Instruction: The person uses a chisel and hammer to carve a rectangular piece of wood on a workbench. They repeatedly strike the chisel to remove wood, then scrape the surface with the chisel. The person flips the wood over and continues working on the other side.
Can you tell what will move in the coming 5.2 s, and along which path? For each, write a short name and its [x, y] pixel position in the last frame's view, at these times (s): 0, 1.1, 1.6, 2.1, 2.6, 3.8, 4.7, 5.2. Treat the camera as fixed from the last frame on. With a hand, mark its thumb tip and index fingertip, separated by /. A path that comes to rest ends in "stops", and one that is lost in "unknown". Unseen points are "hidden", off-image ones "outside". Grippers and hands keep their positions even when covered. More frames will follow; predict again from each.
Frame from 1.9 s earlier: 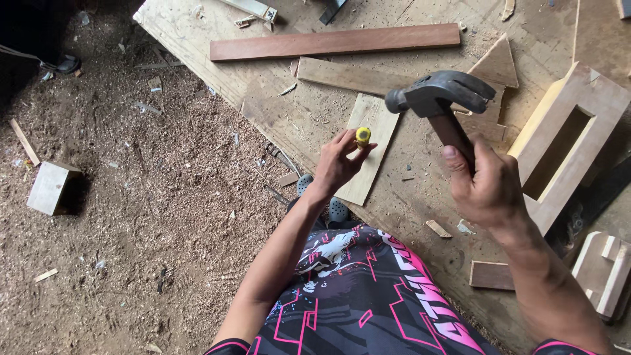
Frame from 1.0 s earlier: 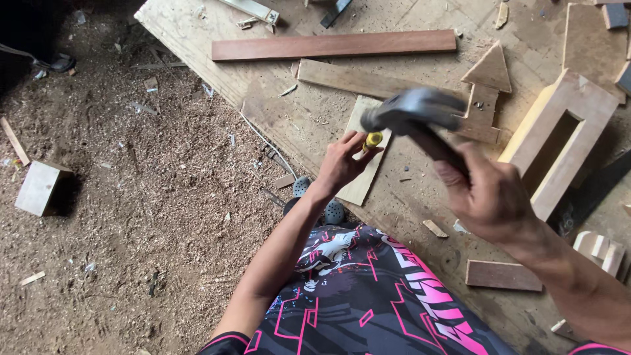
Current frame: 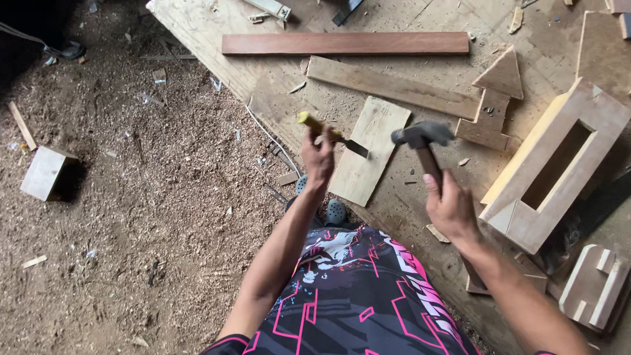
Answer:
yellow-handled chisel: [333, 135] [314, 153] [326, 144] [339, 139] [344, 137] [351, 139] [320, 135] [319, 151]
claw hammer with wooden handle: [433, 173] [398, 199] [399, 198] [400, 198] [400, 199] [447, 150] [422, 160] [408, 193]
left hand: [328, 126]/[325, 120] [311, 150]/[300, 139] [327, 144]/[321, 132] [345, 139]/[338, 129] [352, 138]/[342, 126] [358, 150]/[352, 134] [322, 132]/[320, 123] [319, 146]/[313, 136]
right hand: [426, 175]/[433, 179] [394, 201]/[404, 199] [396, 201]/[405, 201] [396, 201]/[405, 202] [398, 203]/[405, 205] [437, 160]/[441, 156] [415, 161]/[423, 162] [405, 195]/[412, 199]

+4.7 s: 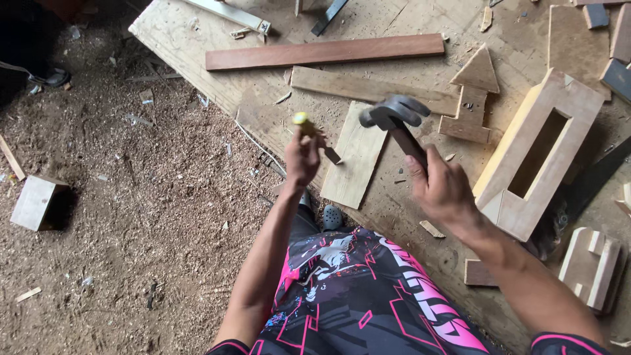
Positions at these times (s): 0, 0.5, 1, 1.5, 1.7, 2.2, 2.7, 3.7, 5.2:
yellow-handled chisel: [317, 137] [316, 153] [328, 146] [336, 149] [347, 152] [348, 157] [352, 157] [341, 141] [364, 152]
claw hammer with wooden handle: [417, 156] [407, 191] [407, 191] [409, 183] [418, 170] [417, 168] [428, 171] [429, 172] [455, 164]
left hand: [318, 135]/[316, 125] [315, 148]/[309, 139] [333, 147]/[331, 140] [342, 157]/[343, 150] [349, 161]/[350, 148] [351, 162]/[352, 151] [353, 162]/[355, 150] [340, 148]/[345, 136] [361, 162]/[366, 152]
right hand: [410, 157]/[419, 158] [404, 193]/[412, 197] [404, 194]/[411, 198] [408, 186]/[413, 190] [413, 174]/[418, 180] [410, 173]/[423, 169] [418, 176]/[425, 164] [424, 176]/[433, 180] [436, 169]/[445, 151]

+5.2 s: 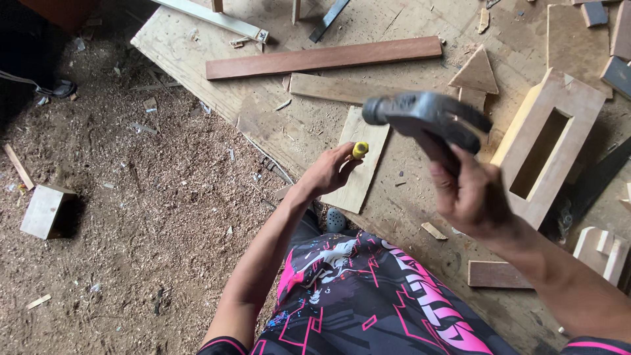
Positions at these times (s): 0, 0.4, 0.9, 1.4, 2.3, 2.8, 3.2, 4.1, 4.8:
yellow-handled chisel: [358, 152] [364, 154] [339, 140] [352, 144] [364, 148] [373, 160] [374, 157] [363, 142] [365, 139]
claw hammer with wooden handle: [444, 158] [442, 161] [449, 166] [432, 174] [439, 162] [464, 177] [503, 182] [455, 172] [445, 170]
left hand: [356, 162]/[359, 152] [362, 164]/[366, 150] [338, 147]/[344, 135] [353, 158]/[356, 148] [368, 161]/[365, 152] [375, 172]/[375, 161] [376, 165]/[378, 153] [366, 153]/[372, 143] [368, 152]/[372, 143]
right hand: [425, 164]/[434, 146] [430, 171]/[437, 160] [445, 172]/[453, 177] [427, 177]/[437, 176] [433, 170]/[440, 149] [452, 184]/[458, 168] [487, 186]/[492, 191] [448, 177]/[456, 179] [438, 175]/[445, 179]

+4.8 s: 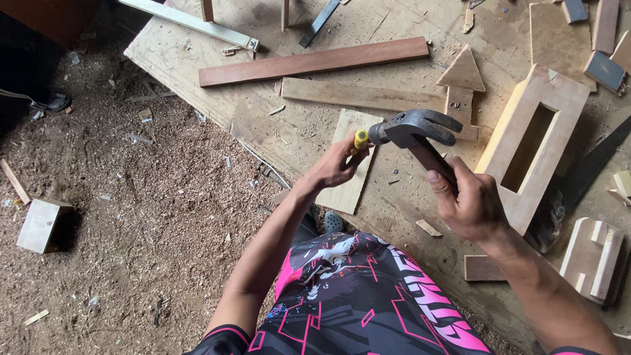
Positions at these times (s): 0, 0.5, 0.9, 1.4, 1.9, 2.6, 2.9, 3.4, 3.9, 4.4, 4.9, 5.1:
yellow-handled chisel: [360, 141] [360, 146] [366, 155] [362, 164] [363, 159] [296, 148] [274, 163] [291, 164] [298, 160] [312, 152] [332, 157] [336, 158]
claw hammer with wooden handle: [438, 168] [432, 166] [432, 165] [426, 180] [444, 179] [433, 189] [425, 208] [407, 213] [402, 221] [402, 223] [410, 225] [410, 222]
left hand: [364, 154]/[368, 145] [364, 157]/[365, 147] [370, 165]/[371, 151] [370, 168]/[371, 157] [369, 167]/[362, 160] [278, 144]/[278, 139] [246, 158]/[257, 164] [261, 154]/[275, 163] [264, 147]/[282, 157] [284, 149]/[301, 152] [320, 153]/[329, 152] [328, 170]/[333, 156]
right hand: [431, 173]/[438, 177] [426, 172]/[435, 176] [426, 172]/[435, 174] [421, 185]/[428, 177] [436, 181]/[446, 167] [429, 191]/[438, 198] [417, 208]/[423, 217] [398, 207]/[407, 214] [395, 211]/[404, 219] [393, 216]/[403, 224] [401, 212]/[414, 220] [404, 211]/[416, 220]

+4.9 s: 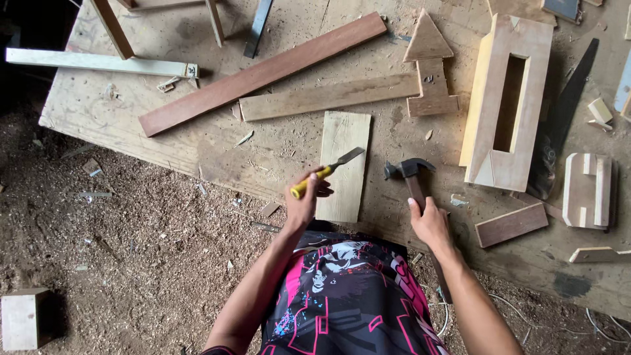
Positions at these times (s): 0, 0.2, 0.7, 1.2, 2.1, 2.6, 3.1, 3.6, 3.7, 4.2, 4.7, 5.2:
yellow-handled chisel: [328, 171] [335, 173] [362, 200] [366, 189] [354, 185] [353, 185] [348, 185] [347, 182] [345, 176] [346, 180] [345, 164] [344, 180]
short pale rectangular wood board: [343, 167] [343, 167] [343, 174] [344, 164] [342, 159] [345, 161] [341, 158] [342, 156] [338, 148] [339, 159] [338, 154] [336, 153]
left hand: [315, 172]/[322, 165] [331, 189]/[330, 172] [349, 226]/[356, 201] [349, 204]/[330, 168] [340, 185]/[327, 154] [333, 180]/[331, 157] [330, 176]/[327, 153] [330, 172]/[328, 149] [329, 175]/[326, 151] [329, 172]/[325, 149] [331, 177]/[325, 156] [329, 170]/[324, 148]
right hand: [410, 199]/[423, 201] [413, 198]/[425, 201] [364, 199]/[353, 202] [369, 201]/[372, 181] [354, 202]/[359, 182] [352, 208]/[357, 188] [348, 207]/[354, 188] [345, 198]/[352, 178] [346, 204]/[353, 186] [343, 193]/[349, 173] [345, 188]/[351, 169] [345, 197]/[352, 177]

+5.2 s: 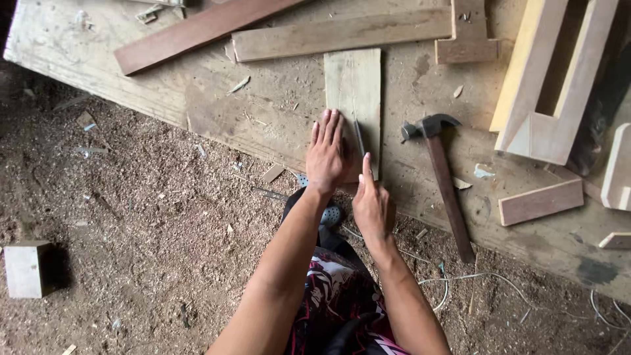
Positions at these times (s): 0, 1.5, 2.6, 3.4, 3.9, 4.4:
yellow-handled chisel: [363, 150] [363, 110] [356, 87] [361, 105] [361, 101] [355, 139]
right hand: [363, 171]/[373, 147] [358, 133]/[369, 108] [359, 123]/[369, 98] [356, 125]/[367, 100] [361, 130]/[370, 104] [355, 178]/[363, 146]

